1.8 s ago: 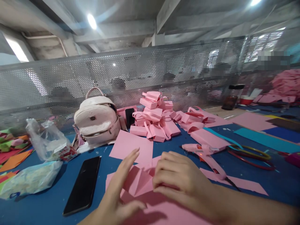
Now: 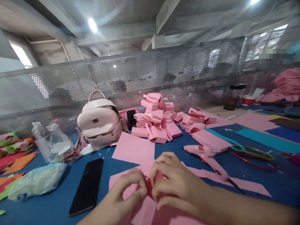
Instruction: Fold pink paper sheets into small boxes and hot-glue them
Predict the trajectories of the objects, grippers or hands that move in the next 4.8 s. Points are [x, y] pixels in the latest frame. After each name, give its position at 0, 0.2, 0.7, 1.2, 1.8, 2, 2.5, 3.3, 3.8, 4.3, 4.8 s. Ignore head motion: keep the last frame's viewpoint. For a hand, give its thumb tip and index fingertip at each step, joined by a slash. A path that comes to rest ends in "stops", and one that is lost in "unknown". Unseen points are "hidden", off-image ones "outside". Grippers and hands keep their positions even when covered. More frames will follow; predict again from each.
folded pink paper box: [149, 195] [149, 195] [151, 184] [154, 186] [152, 186] [153, 184] [154, 187] [158, 192] [155, 179] [160, 187] [155, 175]
left hand: [148, 189]/[145, 196] [149, 189]/[143, 195] [153, 202]/[152, 169] [148, 190]/[155, 176] [148, 190]/[154, 181] [150, 192]/[155, 179] [149, 188]/[156, 179] [145, 195]/[155, 183] [136, 178]/[136, 152] outside/[148, 158] [133, 188]/[137, 151]
right hand: [153, 203]/[158, 204] [152, 203]/[157, 204] [151, 181]/[157, 185] [152, 193]/[155, 193] [154, 193]/[154, 193] [158, 186]/[155, 191] [158, 182]/[156, 186] [156, 186]/[155, 188] [164, 177]/[159, 183] unknown

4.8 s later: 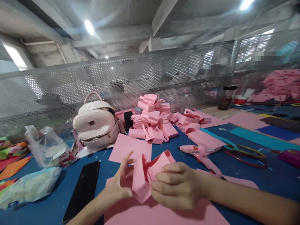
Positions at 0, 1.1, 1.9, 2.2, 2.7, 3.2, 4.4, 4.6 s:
folded pink paper box: [150, 176] [140, 188] [135, 182] [135, 190] [132, 194] [137, 211] [147, 211] [145, 210]
left hand: [128, 190]/[133, 153] [135, 183]/[136, 168] [131, 181]/[126, 186] [134, 188]/[134, 168] [135, 190]/[136, 169] outside/[145, 205] outside outside
right hand: [158, 196]/[156, 195] [157, 203]/[157, 202] [151, 185]/[154, 184] [154, 186]/[153, 192] [151, 195]/[148, 193] [147, 184]/[143, 184] outside [163, 207]/[152, 220]

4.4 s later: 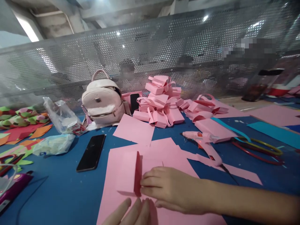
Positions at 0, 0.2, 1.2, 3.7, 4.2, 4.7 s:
folded pink paper box: [141, 176] [139, 175] [144, 164] [134, 161] stops
left hand: [142, 218]/[158, 216] [142, 213]/[148, 200] [142, 182]/[148, 172] [131, 171]/[127, 163] unknown
right hand: [152, 205]/[141, 197] [156, 176]/[144, 183] [155, 163]/[148, 160] [147, 177]/[137, 168] [149, 180]/[138, 178] [148, 176]/[139, 179]

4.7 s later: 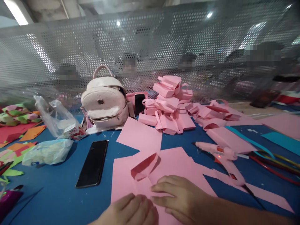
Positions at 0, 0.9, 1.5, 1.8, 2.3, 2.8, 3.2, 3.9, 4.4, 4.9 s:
folded pink paper box: [148, 181] [149, 178] [147, 176] [144, 174] [143, 173] [143, 175] [146, 167] [148, 167] [149, 167] [151, 175]
left hand: [151, 215]/[154, 210] [144, 205]/[144, 187] [141, 204]/[143, 188] [140, 208]/[144, 193] [142, 207]/[142, 206] [135, 206]/[144, 195] [137, 197]/[149, 186] [139, 195]/[149, 189] [126, 188]/[134, 194] [137, 183]/[132, 157]
right hand: [166, 204]/[153, 206] [160, 200]/[146, 178] [159, 188]/[142, 185] [149, 184]/[135, 186] [141, 183]/[143, 187] [137, 181]/[144, 189] [141, 170]/[148, 180] [148, 179]/[155, 181] [153, 174]/[150, 177] [148, 171]/[152, 177]

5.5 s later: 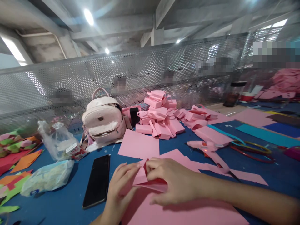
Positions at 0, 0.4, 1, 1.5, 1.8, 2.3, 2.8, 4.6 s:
folded pink paper box: [150, 177] [148, 176] [148, 175] [147, 174] [147, 175] [147, 172] [149, 173] [157, 166]
left hand: [139, 183]/[140, 167] [139, 183]/[142, 168] [137, 180]/[143, 170] [134, 177]/[143, 172] [136, 179]/[142, 167] [140, 180]/[138, 164] [141, 179]/[139, 164] [145, 169]/[143, 158]
right hand: [150, 204]/[152, 191] [152, 179]/[151, 189] [147, 175]/[147, 177] [144, 175]/[145, 173] [145, 176]/[146, 177] [146, 168]/[148, 169] [147, 168]/[147, 166] unknown

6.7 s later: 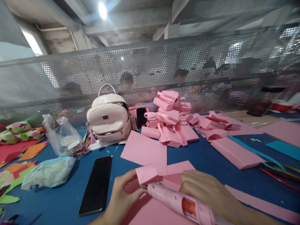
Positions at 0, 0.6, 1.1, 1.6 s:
pink hot glue gun: [183, 205] [186, 204] [190, 202] [193, 200]
right hand: [182, 204]/[188, 206] [185, 198]/[192, 203] [190, 198]/[197, 204] [196, 197]/[197, 199]

